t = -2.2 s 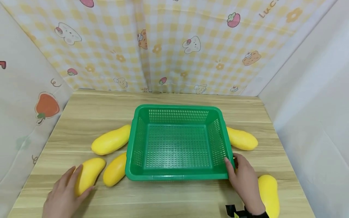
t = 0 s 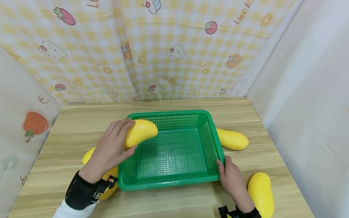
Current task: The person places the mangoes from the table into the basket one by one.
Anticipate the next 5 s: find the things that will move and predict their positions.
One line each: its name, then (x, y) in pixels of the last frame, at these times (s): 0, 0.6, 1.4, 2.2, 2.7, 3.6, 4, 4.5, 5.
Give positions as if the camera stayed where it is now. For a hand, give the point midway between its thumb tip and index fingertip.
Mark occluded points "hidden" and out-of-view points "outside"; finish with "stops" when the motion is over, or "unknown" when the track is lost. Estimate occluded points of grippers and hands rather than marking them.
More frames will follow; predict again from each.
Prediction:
large yellow mango: (137, 132) (156, 126) (159, 130) (158, 135) (156, 135) stops
long yellow mango: (91, 156) (91, 156) (91, 156) (91, 156) (91, 156) (91, 156) (91, 156) (91, 156) (104, 148)
left hand: (131, 135) (153, 128) (159, 132) (160, 138) (156, 136) (141, 126) (120, 130) (103, 146) (105, 153)

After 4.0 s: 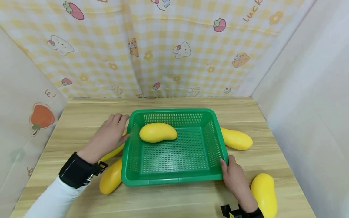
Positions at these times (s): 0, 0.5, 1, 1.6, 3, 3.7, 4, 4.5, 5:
long yellow mango: (111, 152) (111, 152) (112, 145) (112, 145) (105, 134) (126, 128) (143, 129) (158, 134) (164, 144)
left hand: (125, 126) (108, 142) (109, 148) (111, 147) (99, 135) (120, 128) (138, 130) (155, 135) (162, 147)

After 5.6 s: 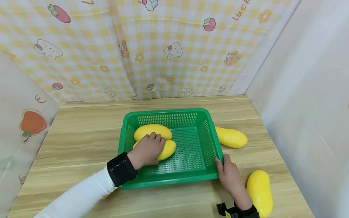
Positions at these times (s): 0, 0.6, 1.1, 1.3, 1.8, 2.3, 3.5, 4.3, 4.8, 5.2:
small orange-yellow mango: (107, 195) (107, 195) (107, 195) (107, 195) (107, 195) (107, 195) (104, 180) (106, 179) (102, 174) (98, 169)
left hand: (158, 152) (155, 154) (155, 157) (155, 158) (152, 152) (134, 137) (109, 175) (109, 179) (104, 173) (98, 167)

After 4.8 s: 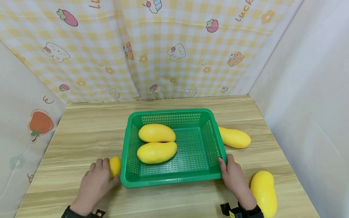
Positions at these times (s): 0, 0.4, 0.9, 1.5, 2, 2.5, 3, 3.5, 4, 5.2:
small orange-yellow mango: (109, 172) (105, 167) (100, 162) (107, 155) (117, 151) (130, 148) (142, 150) (148, 152) (152, 157) (155, 168)
left hand: (109, 172) (104, 166) (100, 160) (106, 153) (117, 147) (131, 143) (142, 147) (150, 150) (154, 156) (156, 169)

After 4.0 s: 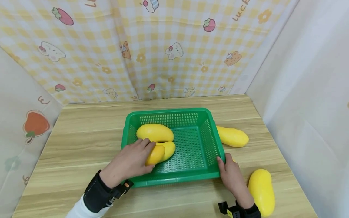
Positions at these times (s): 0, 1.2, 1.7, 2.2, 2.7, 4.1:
small orange-yellow mango: (150, 157) (153, 168) stops
left hand: (152, 156) (154, 169) (154, 169) (155, 169) (154, 169) (147, 165)

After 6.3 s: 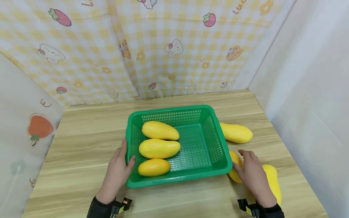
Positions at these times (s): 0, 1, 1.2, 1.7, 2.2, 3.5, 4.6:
small orange-yellow mango: (236, 167) (236, 168) (238, 166) (243, 147) (223, 132) (197, 121) (189, 125)
right hand: (235, 158) (230, 163) (233, 161) (240, 144) (220, 130) (193, 120) (185, 127)

